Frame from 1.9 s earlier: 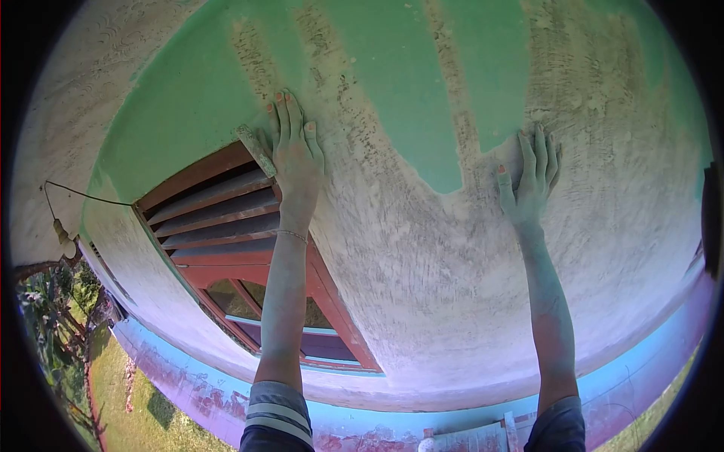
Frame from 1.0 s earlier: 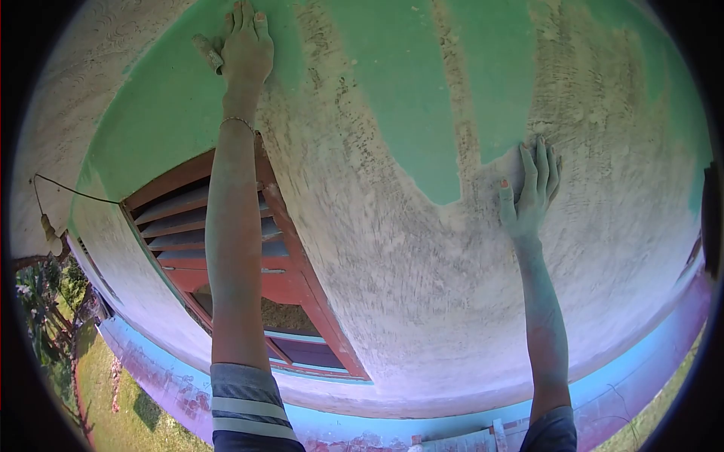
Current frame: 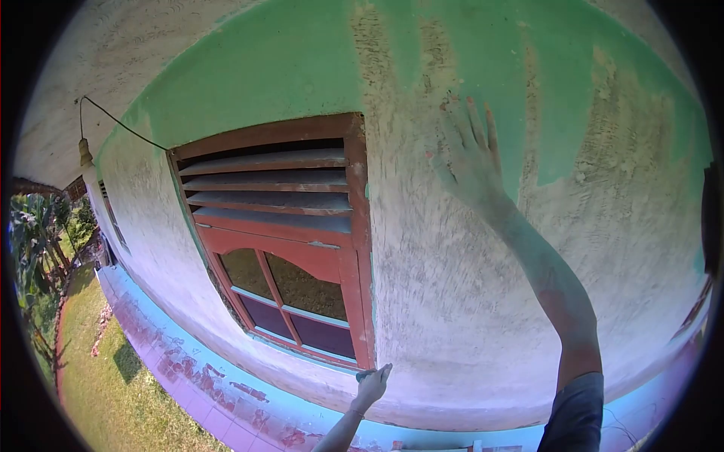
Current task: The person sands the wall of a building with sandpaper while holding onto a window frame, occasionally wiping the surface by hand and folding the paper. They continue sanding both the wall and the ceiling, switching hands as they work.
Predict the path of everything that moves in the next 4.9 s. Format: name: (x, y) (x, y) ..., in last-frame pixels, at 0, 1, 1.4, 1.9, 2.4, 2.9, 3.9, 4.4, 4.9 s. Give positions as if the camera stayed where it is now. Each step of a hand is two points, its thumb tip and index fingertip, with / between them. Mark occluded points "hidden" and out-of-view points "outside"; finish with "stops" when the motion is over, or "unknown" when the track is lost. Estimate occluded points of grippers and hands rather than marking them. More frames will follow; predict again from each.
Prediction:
folded sandpaper sheet: (365, 375) (348, 432) (349, 435) (356, 413) (376, 393) (454, 359) (448, 327) (467, 317) (504, 312)
left hand: (389, 372)/(389, 368) (350, 425)/(352, 432) (354, 428)/(353, 433) (360, 410)/(363, 410) (366, 391)/(371, 390) (442, 344)/(450, 349) (432, 307)/(456, 303) (440, 306)/(448, 302) (481, 313)/(477, 315)
right hand: (436, 152)/(452, 108) (415, 180)/(421, 135) (428, 178)/(440, 131) (416, 224)/(413, 177) (526, 284)/(553, 276) (481, 371)/(482, 347) (541, 272)/(564, 255) (478, 335)/(480, 325) (519, 326)/(526, 303)

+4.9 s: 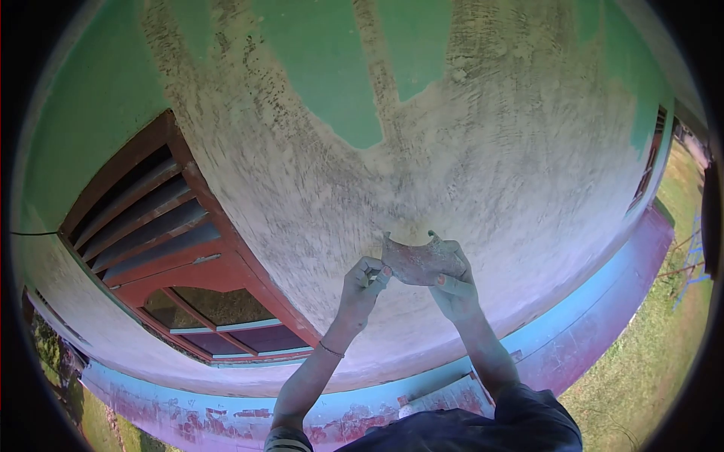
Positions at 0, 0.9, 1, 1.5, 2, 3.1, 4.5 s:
folded sandpaper sheet: (415, 261) (490, 87) (491, 85) (477, 89) (484, 47) (483, 48) outside
left hand: (390, 270)/(387, 273) (253, 66)/(241, 36) (274, 52)/(263, 21) (283, 54)/(274, 24) (280, 55)/(271, 23) (274, 55)/(266, 26) (270, 57)/(262, 27)
right hand: (438, 276)/(437, 245) (469, 83)/(471, 58) (467, 81)/(470, 54) (443, 95)/(455, 65) (443, 44)/(454, 19) (439, 43)/(456, 18) outside

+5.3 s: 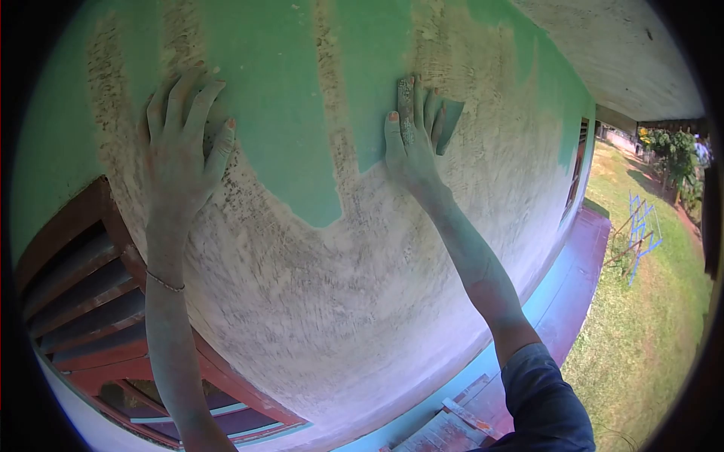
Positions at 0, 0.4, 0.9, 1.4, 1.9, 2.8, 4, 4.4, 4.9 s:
folded sandpaper sheet: (432, 115) (446, 30) (442, 15) (458, 6) (455, 8) (447, 21) (433, 61) (437, 67) (433, 82)
right hand: (392, 102)/(411, 69) (392, 46)/(418, 21) (421, 15)/(456, 12) (443, 6)/outside (450, 20)/(461, 28) (423, 13)/outside (410, 52)/(411, 33) (407, 53)/(409, 32) (404, 73)/(403, 46)

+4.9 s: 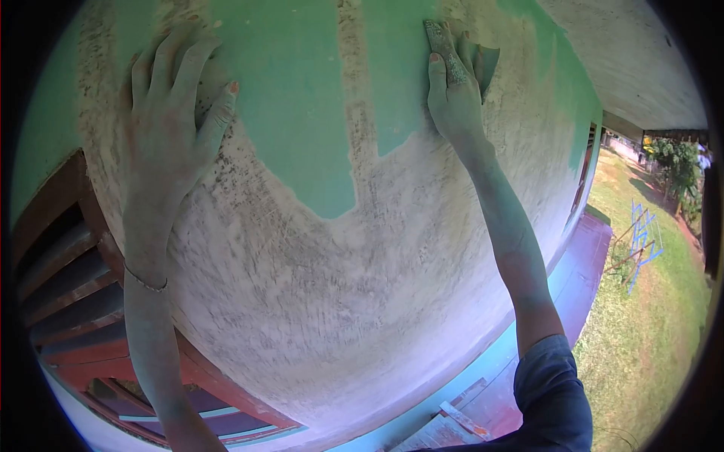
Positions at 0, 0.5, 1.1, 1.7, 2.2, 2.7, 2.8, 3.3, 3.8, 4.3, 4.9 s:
folded sandpaper sheet: (465, 61) (467, 55) (468, 15) outside (476, 6) (467, 19) outside outside (471, 51) (477, 79) (450, 137)
left hand: (227, 85)/(212, 40) (227, 89)/(213, 42) (232, 86)/(217, 38) (232, 81)/(212, 34) (235, 81)/(213, 34) (228, 84)/(204, 40) (225, 84)/(202, 40) (224, 86)/(199, 40) (221, 86)/(196, 43) stops
right hand: (434, 47)/(432, 20) (438, 36)/(434, 13) (437, 11)/outside outside outside (431, 16)/outside outside outside (445, 52)/(443, 28) (454, 80)/(456, 52) (418, 141)/(423, 103)

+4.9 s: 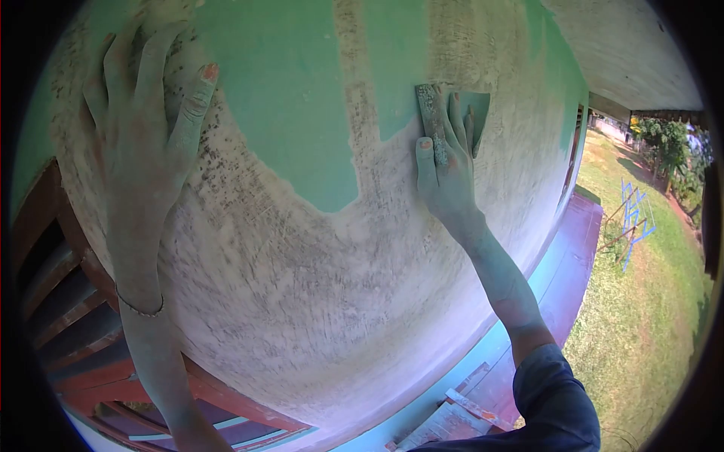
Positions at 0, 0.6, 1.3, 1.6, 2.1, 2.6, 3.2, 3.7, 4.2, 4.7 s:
folded sandpaper sheet: (455, 119) (452, 141) (456, 58) (452, 113) (448, 119) (444, 125) (429, 146) (428, 132) (437, 89) (446, 84)
left hand: (204, 72)/(172, 27) (187, 76)/(151, 32) (211, 75)/(179, 22) (224, 93)/(179, 29) (227, 104)/(169, 51) unknown
right hand: (422, 124)/(424, 84) (416, 152)/(414, 112) (427, 61)/(423, 32) (420, 112)/(419, 77) (414, 119)/(414, 83) (409, 122)/(412, 84) (394, 149)/(400, 110) (393, 144)/(396, 103) (396, 113)/(402, 70) (401, 100)/(412, 60)

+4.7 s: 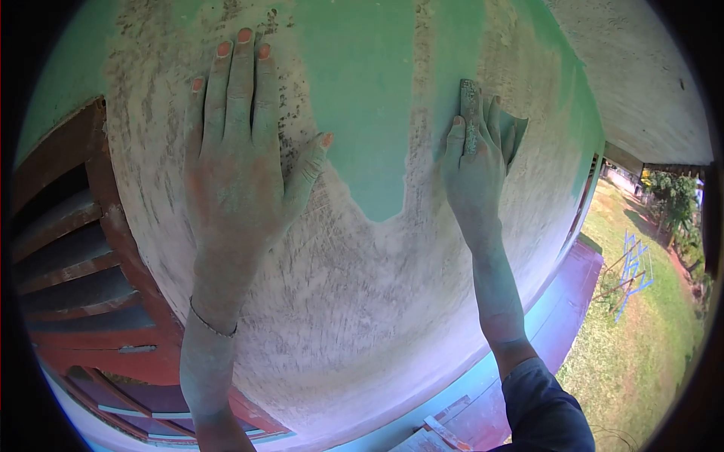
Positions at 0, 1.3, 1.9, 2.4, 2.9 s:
folded sandpaper sheet: (494, 124) (478, 148) (491, 112) (499, 94) (475, 122)
right hand: (454, 131)/(467, 97) (436, 152)/(448, 111) (451, 117)/(463, 86) (460, 95)/(463, 71) (438, 127)/(445, 90)

